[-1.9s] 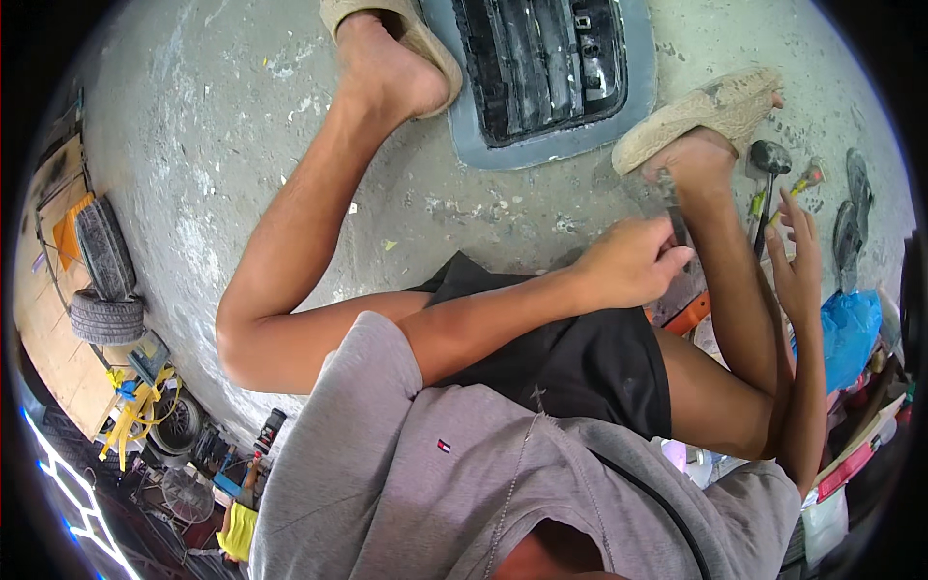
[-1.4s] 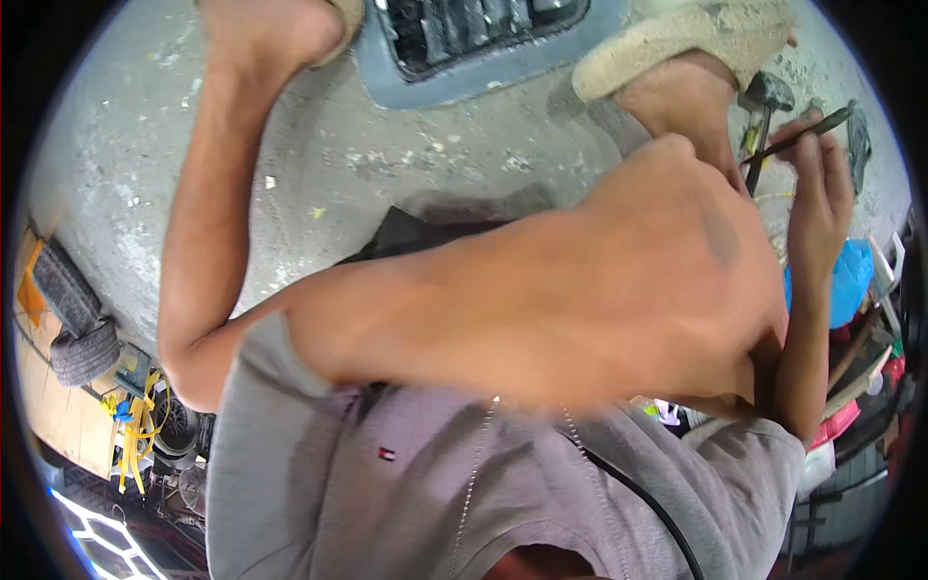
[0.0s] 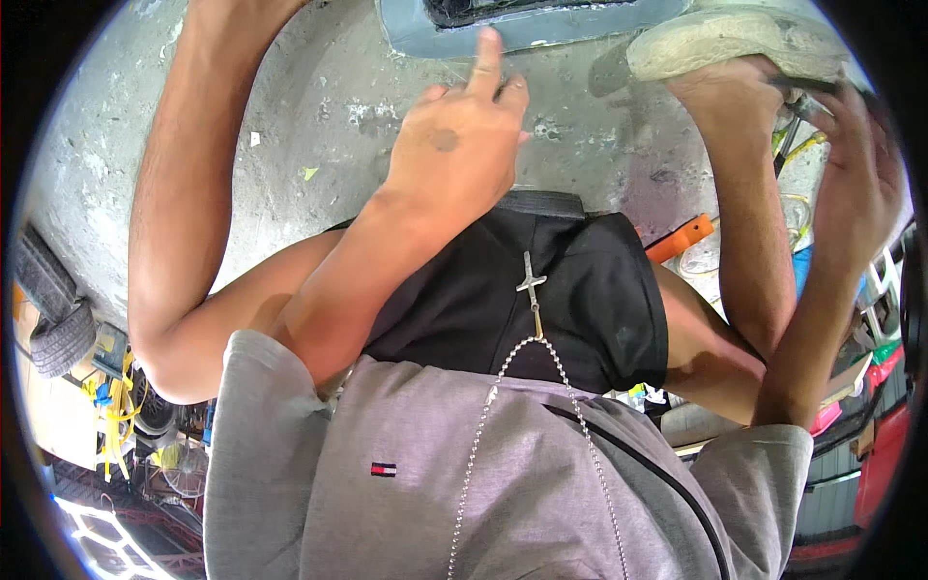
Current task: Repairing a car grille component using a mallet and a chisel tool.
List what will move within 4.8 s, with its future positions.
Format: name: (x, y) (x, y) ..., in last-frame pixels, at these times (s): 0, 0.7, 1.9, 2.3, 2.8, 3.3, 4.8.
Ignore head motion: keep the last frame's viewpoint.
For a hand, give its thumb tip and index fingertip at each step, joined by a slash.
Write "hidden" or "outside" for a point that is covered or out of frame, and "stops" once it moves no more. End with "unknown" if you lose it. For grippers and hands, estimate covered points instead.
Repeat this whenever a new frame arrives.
rubber mallet with metal handle: (789, 135) (789, 135) (789, 135) (789, 135) (789, 135) (789, 135) (846, 130)
flat metal chisel: (815, 86) outside hidden hidden hidden outside hidden
left hand: (516, 133)/(504, 98) (471, 86)/(455, 71) (471, 43)/(462, 22) (469, 40)/(460, 21) outside outside (534, 13)/outside
right hand: (840, 98)/(835, 77) outside outside outside outside (840, 116)/(850, 108) (832, 155)/(826, 148)

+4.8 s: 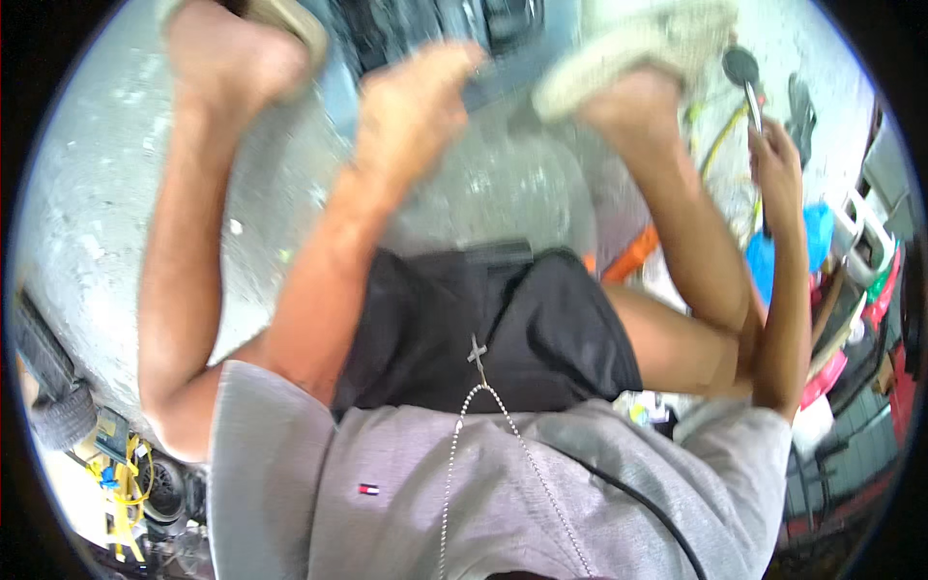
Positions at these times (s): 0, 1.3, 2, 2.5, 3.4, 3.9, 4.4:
rubber mallet with metal handle: (751, 97) (617, 92) (641, 8) (637, 24) (671, 55) (664, 56) (672, 64)
flat metal chisel: hidden (511, 92) (420, 34) (423, 16) (428, 37) (417, 36) (377, 171)
left hand: (455, 95)/(482, 61) (482, 93)/(486, 82) (456, 53)/(457, 53) (462, 37)/(466, 31) (462, 60)/(448, 57) (444, 76)/(425, 73) (424, 145)/(407, 143)
right hand: (751, 129)/(746, 125) (649, 175)/(627, 131) (644, 44)/(649, 26) (653, 55)/(657, 31) (668, 53)/(666, 34) stops

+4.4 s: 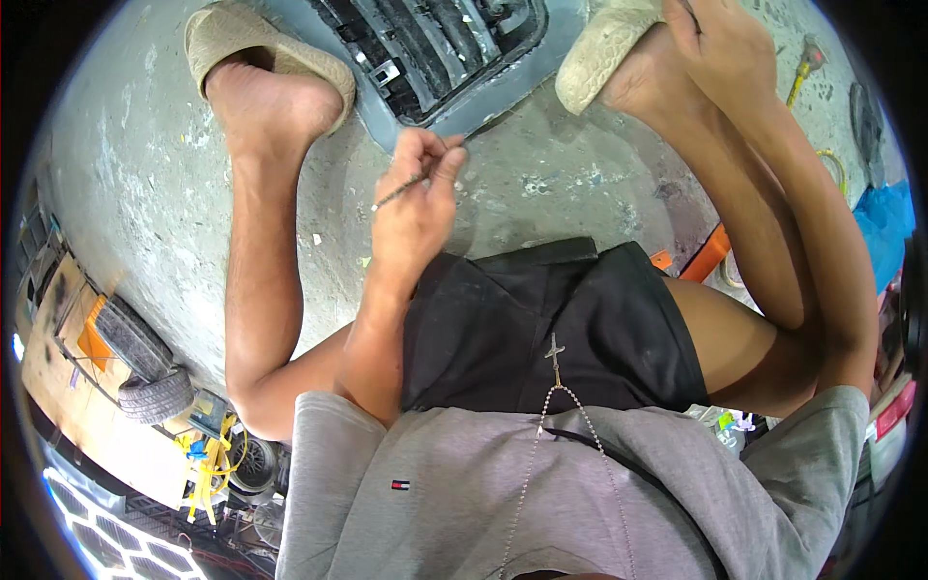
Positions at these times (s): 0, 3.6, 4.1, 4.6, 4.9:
rubber mallet with metal handle: (684, 9) hidden (708, 10) outside outside
flat metal chisel: (413, 183) (400, 123) (527, 149) (549, 137) (551, 127)
left hand: (456, 150)/(439, 151) (470, 99)/(468, 93) (539, 159)/(534, 150) (525, 153)/(513, 141) (528, 152)/(520, 137)

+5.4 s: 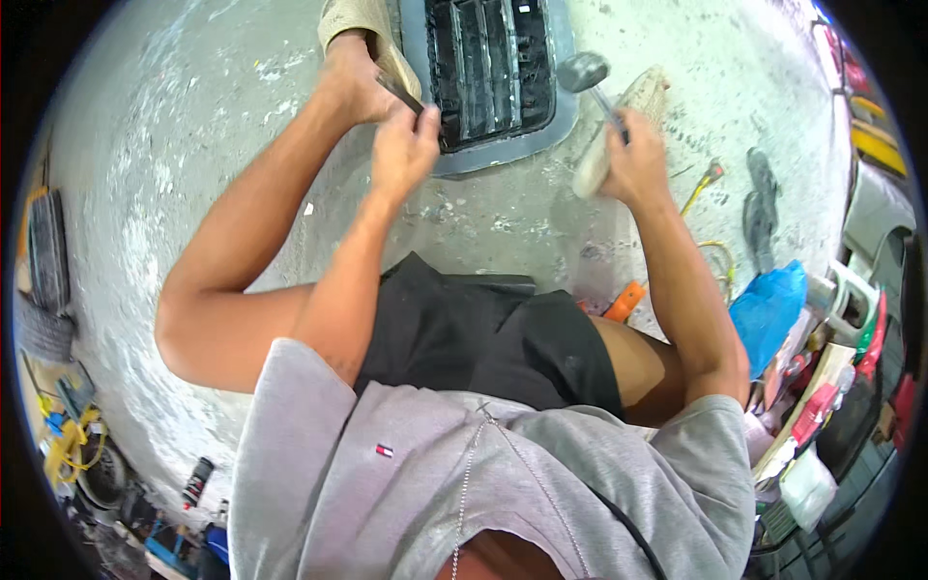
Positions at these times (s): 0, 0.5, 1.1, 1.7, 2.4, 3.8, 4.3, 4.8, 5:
rubber mallet with metal handle: (599, 96) (529, 195) (505, 237) (501, 203) (558, 234) (558, 234) (553, 235) (547, 229) (546, 162)
flat metal chisel: (402, 96) hidden hidden hidden hidden (415, 94) (383, 106) (428, 109) (447, 98)
left hand: (438, 109)/(426, 121) (426, 38)/(425, 34) (430, 35)/(426, 19) (432, 35)/(426, 19) (387, 96)/(378, 95) (419, 76)/(417, 85) (420, 101)/(416, 115) (436, 97)/(424, 108) (446, 96)/(438, 105)
right hand: (606, 127)/(614, 110) (545, 220)/(548, 208) (523, 240)/(528, 227) (527, 223)/(536, 215) (578, 71)/(588, 55) (572, 241)/(564, 216) (571, 245)/(564, 224) (561, 241)/(562, 228) (552, 209)/(557, 205)

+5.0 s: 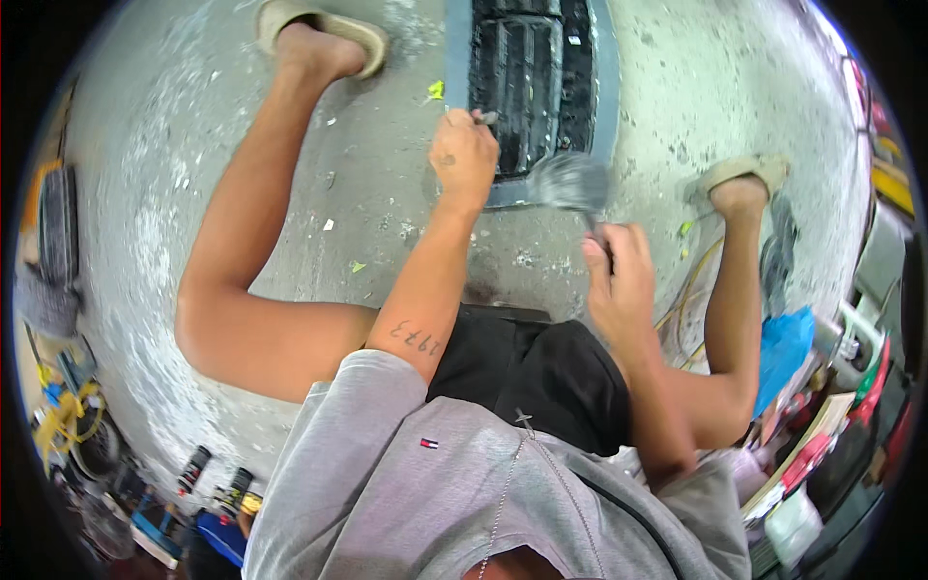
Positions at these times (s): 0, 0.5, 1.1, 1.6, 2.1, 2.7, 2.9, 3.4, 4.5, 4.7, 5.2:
rubber mallet with metal handle: (586, 210) (530, 176) (611, 213) (597, 201) (553, 107) (563, 93) (678, 139) (643, 195) (587, 95) stops
flat metal chisel: (483, 117) (475, 119) (491, 135) (506, 155) (499, 144) (526, 121) (538, 143) (527, 139) (512, 121) (507, 122) (494, 116)
black car grille with gray rim: (531, 75) (531, 75) (531, 75) (531, 75) (531, 75) (531, 75) (531, 75) (531, 75) (531, 75) (531, 75) (483, 96)
left hand: (482, 115)/(473, 124) (490, 119)/(478, 124) (484, 122)/(471, 131) (489, 139)/(471, 137) (492, 149)/(471, 143) (514, 134)/(520, 110) (516, 134)/(519, 108) (503, 127)/(503, 105) (506, 128)/(505, 106) (472, 114)/(462, 97) (485, 124)/(471, 122)
right hand: (584, 253)/(589, 249) (546, 222)/(542, 206) (552, 228)/(561, 201) (549, 224)/(572, 203) (516, 137)/(544, 121) (536, 114)/(551, 104) (653, 148)/(658, 135) (604, 216)/(627, 191) (518, 121)/(521, 112) (515, 116)/(524, 121) (500, 114)/(517, 117)

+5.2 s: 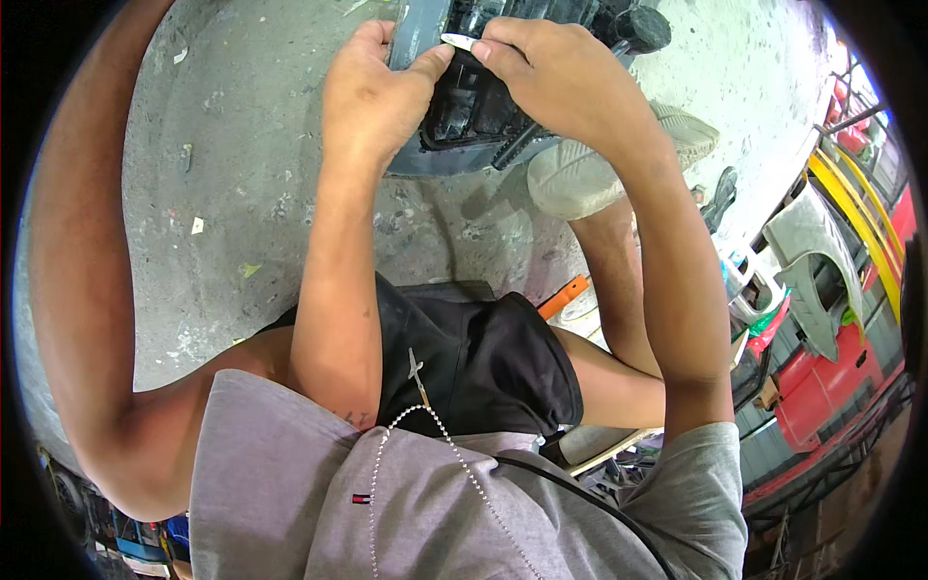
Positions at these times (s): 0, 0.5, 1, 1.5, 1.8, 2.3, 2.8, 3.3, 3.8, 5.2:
flat metal chisel: (467, 43) (458, 46) (454, 43) (456, 29) (458, 30) (460, 29) (457, 27) (474, 44) (443, 49) (526, 42)
black car grille with gray rim: (508, 43) (507, 30) (515, 25) (519, 24) (520, 21) (518, 16) (526, 8) (520, 77) stops
left hand: (444, 49)/(413, 36) (442, 37)/(420, 42) (433, 40)/(416, 43) (443, 45)/(425, 31) (448, 44)/(426, 39) (449, 38)/(430, 39) (444, 27)/(414, 44) (349, 4)/outside (437, 57)/(410, 29) (447, 111)/(356, 54)
right hand: (483, 45)/(501, 51) (469, 42)/(495, 52) (467, 46)/(489, 52) (465, 29)/(482, 43) (465, 36)/(478, 62) (468, 32)/(480, 55) (459, 33)/(474, 47) (486, 44)/(486, 47) (464, 36)/(484, 42) (529, 59)/(526, 43)

